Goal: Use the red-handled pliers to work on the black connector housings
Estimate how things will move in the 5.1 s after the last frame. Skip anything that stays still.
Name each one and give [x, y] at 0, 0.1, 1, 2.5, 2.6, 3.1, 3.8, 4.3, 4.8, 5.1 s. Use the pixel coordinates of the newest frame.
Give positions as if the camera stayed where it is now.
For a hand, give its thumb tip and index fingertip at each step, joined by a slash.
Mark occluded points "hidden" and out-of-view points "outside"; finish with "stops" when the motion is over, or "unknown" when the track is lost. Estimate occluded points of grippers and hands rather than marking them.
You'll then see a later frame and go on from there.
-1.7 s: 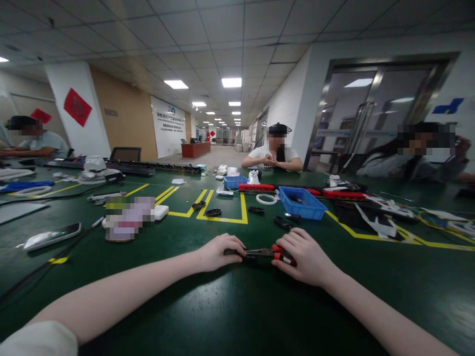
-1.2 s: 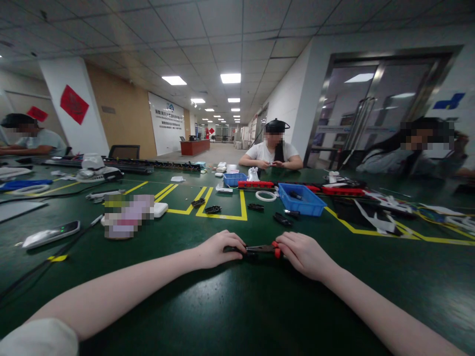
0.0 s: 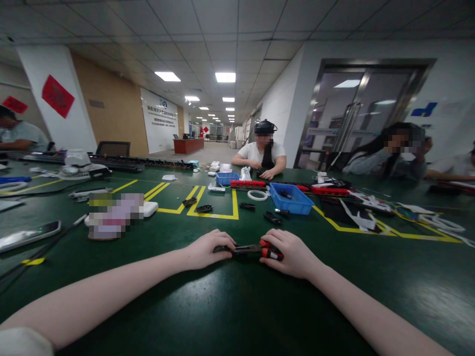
left hand: [231, 255]/[236, 253] [231, 255]/[236, 253] [231, 255]/[236, 250] [231, 253]/[239, 242] [230, 254]/[239, 243] [230, 252]/[237, 249] stops

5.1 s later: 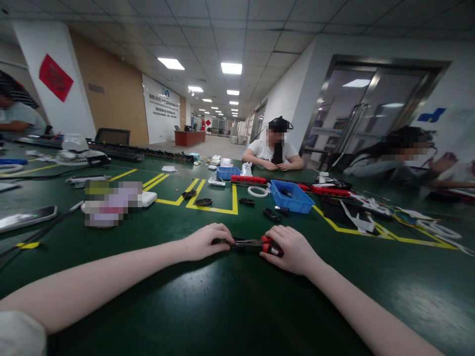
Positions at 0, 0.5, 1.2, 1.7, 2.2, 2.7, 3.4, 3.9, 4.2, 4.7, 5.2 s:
red-handled pliers: [261, 243] [265, 232] [264, 230] [249, 208] [249, 208] [249, 208] [251, 208] [250, 218] [250, 232] stops
black connector cable bundle: [230, 242] [233, 243] [229, 232] [227, 209] [228, 211] [228, 212] [227, 213] [226, 224] [227, 237] stops
left hand: [228, 247]/[236, 245] [228, 246]/[236, 246] [225, 234]/[230, 235] [224, 212]/[229, 212] [225, 213]/[229, 213] [226, 215]/[228, 214] [227, 216]/[229, 215] [227, 228]/[231, 226] [228, 245]/[232, 241] stops
right hand: [262, 252]/[265, 240] [268, 239]/[269, 225] [264, 235]/[266, 229] [245, 212]/[251, 209] [244, 212]/[251, 209] [245, 211]/[252, 209] [248, 210]/[249, 205] [244, 219]/[253, 219] [247, 221]/[254, 228] [245, 233]/[252, 231] [249, 229]/[252, 228]

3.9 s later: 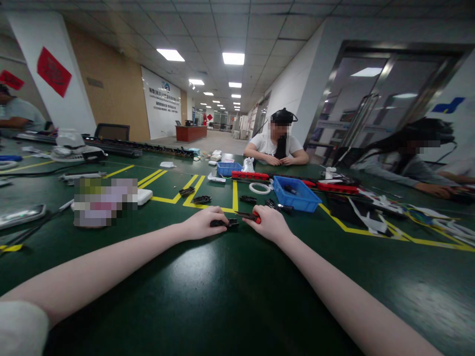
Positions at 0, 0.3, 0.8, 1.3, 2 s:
red-handled pliers: [252, 217] [251, 233] [251, 233] [251, 233] [265, 236]
black connector cable bundle: [225, 223] [225, 239] stops
left hand: [226, 228]/[230, 226] [227, 247]/[231, 243] stops
right hand: [244, 219]/[255, 218] [247, 221]/[256, 229] [246, 233]/[254, 231] [249, 230]/[253, 228] [269, 246]/[270, 232]

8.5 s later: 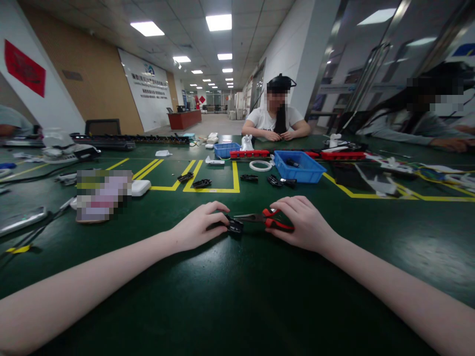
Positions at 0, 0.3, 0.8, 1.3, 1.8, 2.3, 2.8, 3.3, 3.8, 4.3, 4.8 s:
red-handled pliers: [265, 218] [261, 223] [260, 225] [260, 226] [260, 227] [260, 226] [259, 226] [259, 225] [262, 222] stops
right hand: [269, 228]/[270, 210] [265, 232]/[266, 215] [267, 235]/[264, 216] [267, 235]/[264, 215] [267, 237]/[263, 216] [268, 236]/[264, 218] [267, 235]/[263, 215] [267, 235]/[264, 218] stops

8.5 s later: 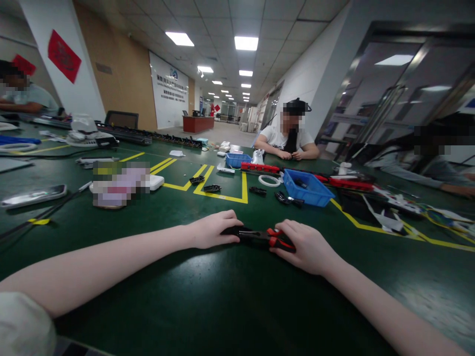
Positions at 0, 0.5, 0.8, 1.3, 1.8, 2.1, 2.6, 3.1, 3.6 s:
left hand: [238, 240]/[246, 228] [238, 240]/[246, 225] [237, 238]/[247, 222] [237, 236]/[242, 233] [236, 238]/[240, 236] [235, 239]/[241, 235] [235, 239]/[240, 236] [235, 239]/[241, 236] [235, 236]/[242, 231]
right hand: [274, 247]/[275, 233] [275, 247]/[275, 233] [275, 246]/[274, 232] [274, 246]/[274, 228] [275, 243]/[276, 222] [275, 244]/[275, 222] [275, 245]/[275, 228] stops

